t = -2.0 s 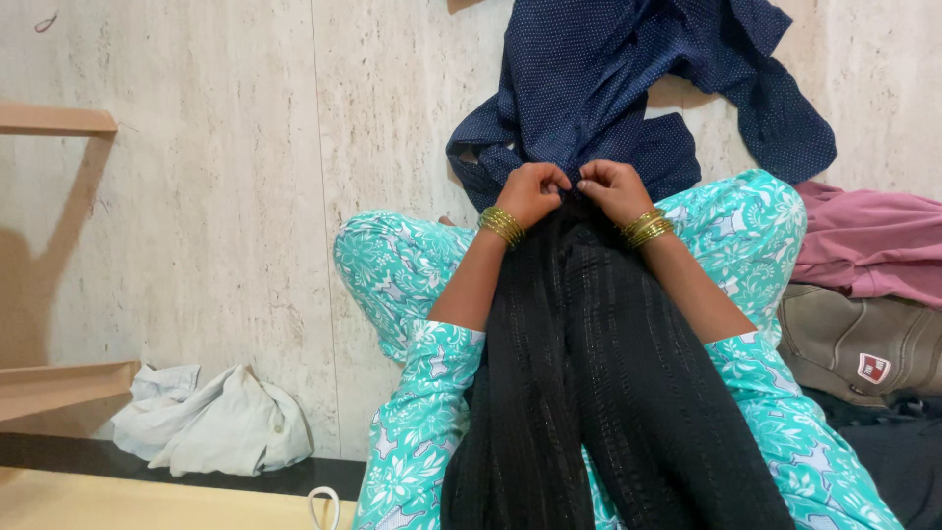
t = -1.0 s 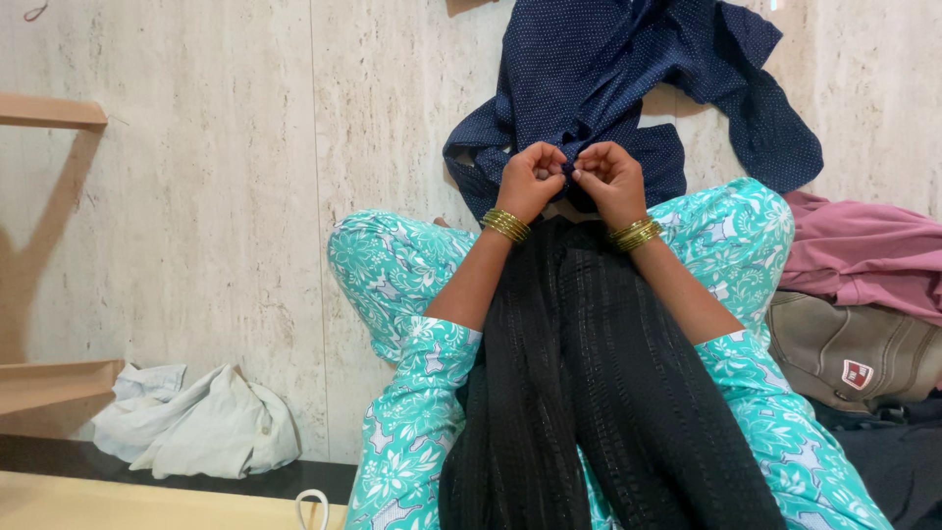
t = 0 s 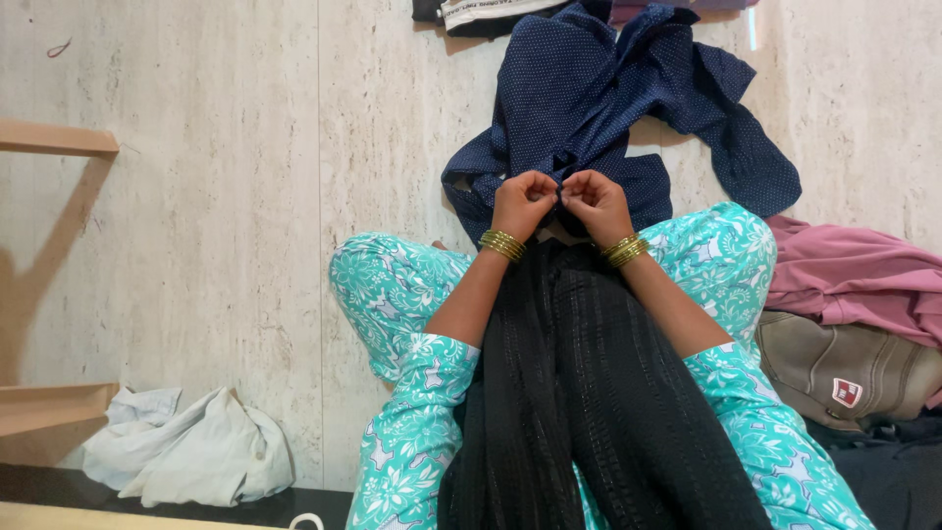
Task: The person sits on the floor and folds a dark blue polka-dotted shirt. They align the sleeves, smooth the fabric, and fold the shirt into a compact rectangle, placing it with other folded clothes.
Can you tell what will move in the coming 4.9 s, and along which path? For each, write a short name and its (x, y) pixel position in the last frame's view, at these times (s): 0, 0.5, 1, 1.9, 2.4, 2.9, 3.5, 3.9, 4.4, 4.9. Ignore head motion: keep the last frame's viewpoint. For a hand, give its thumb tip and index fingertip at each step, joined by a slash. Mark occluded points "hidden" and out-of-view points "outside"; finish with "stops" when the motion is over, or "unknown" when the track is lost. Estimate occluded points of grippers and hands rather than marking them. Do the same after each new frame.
right hand: (564, 198)/(565, 186) (562, 198)/(565, 184) (563, 198)/(565, 184) (560, 187)/(560, 183) (561, 184)/(562, 173) (567, 180)/(568, 173) (604, 156)/(607, 150) (588, 165)/(590, 158) stops

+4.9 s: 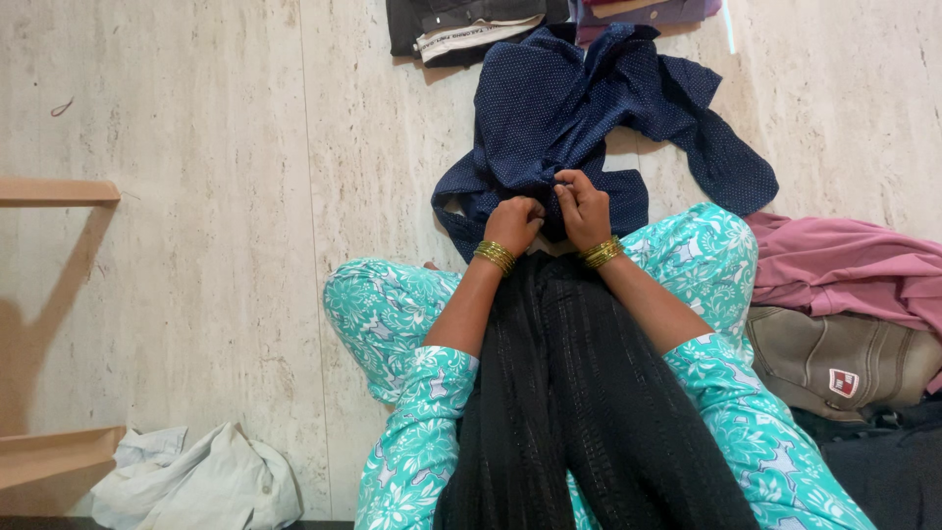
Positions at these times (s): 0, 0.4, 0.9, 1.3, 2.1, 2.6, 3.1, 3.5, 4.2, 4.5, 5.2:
left hand: (541, 222)/(539, 215) (539, 209)/(544, 204) (543, 214)/(554, 175) (533, 206)/(539, 199) (507, 186)/(507, 172) (518, 191)/(524, 184) (519, 191)/(523, 184) (515, 187)/(519, 181) (538, 200)/(538, 189) (537, 200)/(537, 189) (539, 198)/(531, 197)
right hand: (559, 185)/(559, 175) (567, 180)/(568, 171) (557, 189)/(554, 174) (549, 198)/(548, 176) (594, 169)/(593, 175) (595, 175)/(592, 161) (614, 160)/(598, 172) (606, 176)/(602, 172) (550, 202)/(550, 199) stops

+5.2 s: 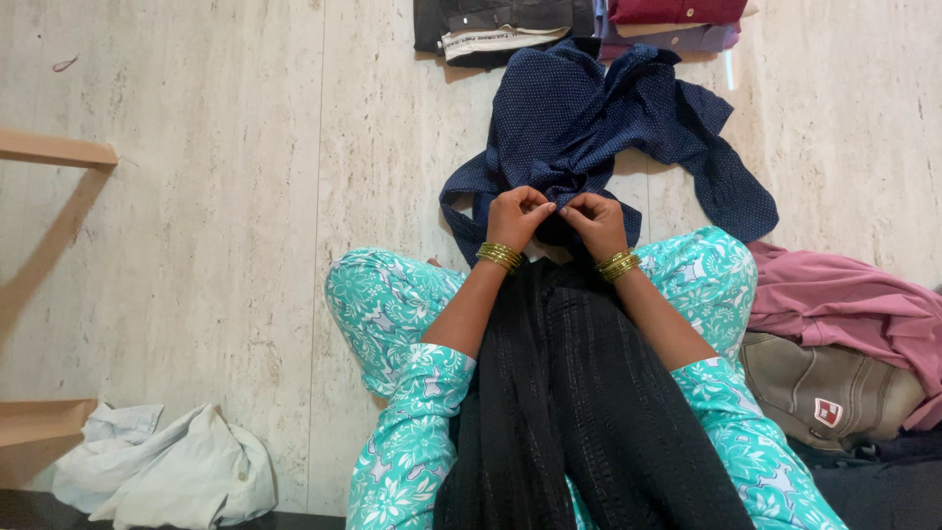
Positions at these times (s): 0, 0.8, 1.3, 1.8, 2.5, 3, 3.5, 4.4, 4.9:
right hand: (563, 210)/(564, 211) (561, 210)/(563, 208) (559, 209)/(565, 208) (557, 214)/(564, 209) (558, 214)/(566, 210) (557, 216)/(563, 211) (557, 213)/(560, 203) (566, 207)/(569, 203) (609, 179)/(609, 176)

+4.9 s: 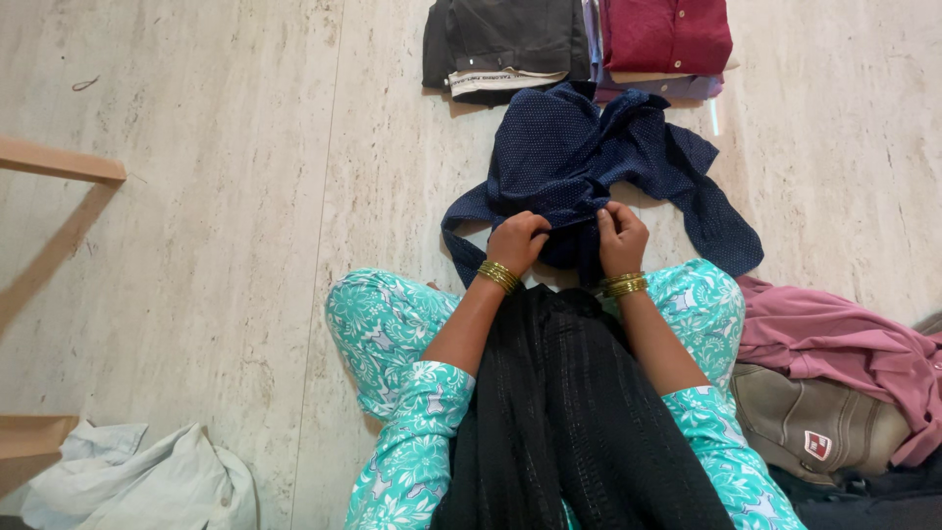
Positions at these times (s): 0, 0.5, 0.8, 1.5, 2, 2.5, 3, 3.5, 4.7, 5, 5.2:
dark blue polka-dotted shirt: (577, 165) (580, 167) (579, 171) (571, 194) (572, 215) (551, 232) (559, 235) (552, 220) (537, 223) (545, 216) (542, 214)
left hand: (545, 235)/(546, 229) (537, 219)/(536, 217) (544, 218)/(538, 206) (550, 271)/(558, 266) (560, 240)/(554, 236) (512, 235)/(491, 192) (519, 230)/(538, 221) (513, 209)/(501, 158) (474, 218)/(482, 216) (472, 211)/(477, 207) (465, 197)/(466, 192)
right hand: (602, 210)/(601, 208) (613, 207)/(610, 204) (529, 271)/(526, 263) (609, 205)/(607, 203) (546, 282)/(533, 265) (532, 276)/(531, 276) (600, 210)/(604, 193) (613, 202)/(619, 199) (606, 212)/(604, 201) (634, 187)/(634, 189) (626, 188)/(628, 194)

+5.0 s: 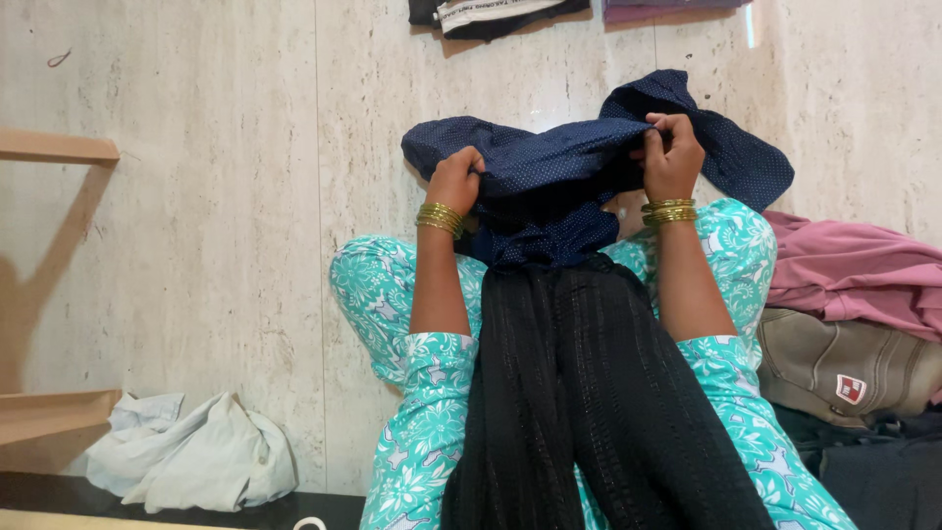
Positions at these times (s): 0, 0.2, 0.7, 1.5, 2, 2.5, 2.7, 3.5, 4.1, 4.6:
left hand: (472, 170)/(477, 165) (464, 155)/(464, 148) (455, 171)/(467, 138) (471, 150)/(464, 141) (469, 148)/(472, 130) (454, 163)/(462, 136) (455, 155)/(458, 136) (454, 143)/(456, 134) (446, 159)/(450, 137) (449, 148)/(443, 146)
right hand: (653, 128)/(653, 130) (645, 130)/(647, 137) (632, 163)/(629, 144) (642, 156)/(637, 131) (649, 141)/(639, 110) (675, 132)/(673, 105) (682, 133)/(689, 104) (671, 145)/(663, 135) (675, 137)/(677, 129) (709, 132)/(706, 144)

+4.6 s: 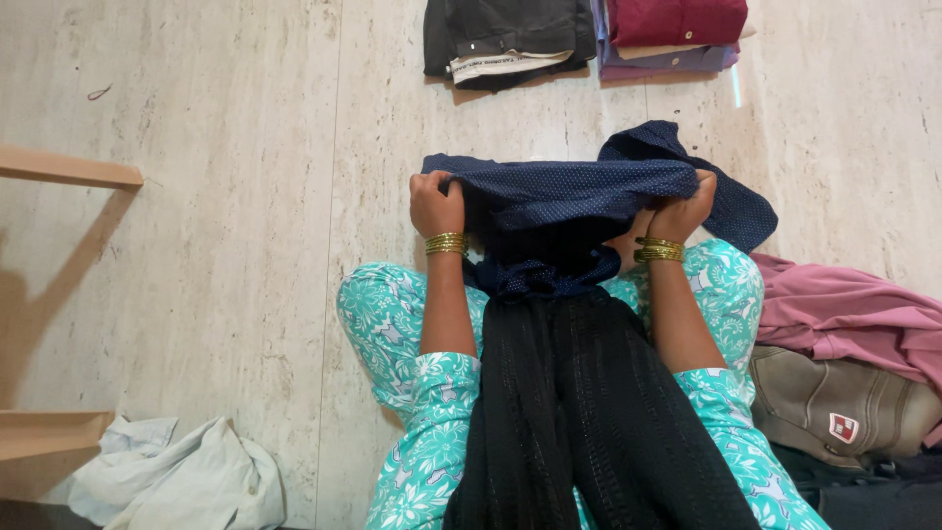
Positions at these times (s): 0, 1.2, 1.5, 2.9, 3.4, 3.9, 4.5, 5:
dark blue polka-dotted shirt: (556, 203) (617, 76) (600, 123) (535, 132) (526, 164) (543, 163) stops
left hand: (454, 180)/(448, 178) (317, 25)/outside (190, 0)/outside outside (434, 280)/(434, 258) (447, 293)/(465, 269) (523, 303)/(550, 261) (525, 314)/(565, 277)
right hand: (685, 171)/(684, 182) (910, 90)/(914, 56) outside (438, 290)/(463, 290) (532, 198)/(530, 196) (686, 214)/(718, 216) (688, 206)/(703, 204) (700, 194)/(709, 199)

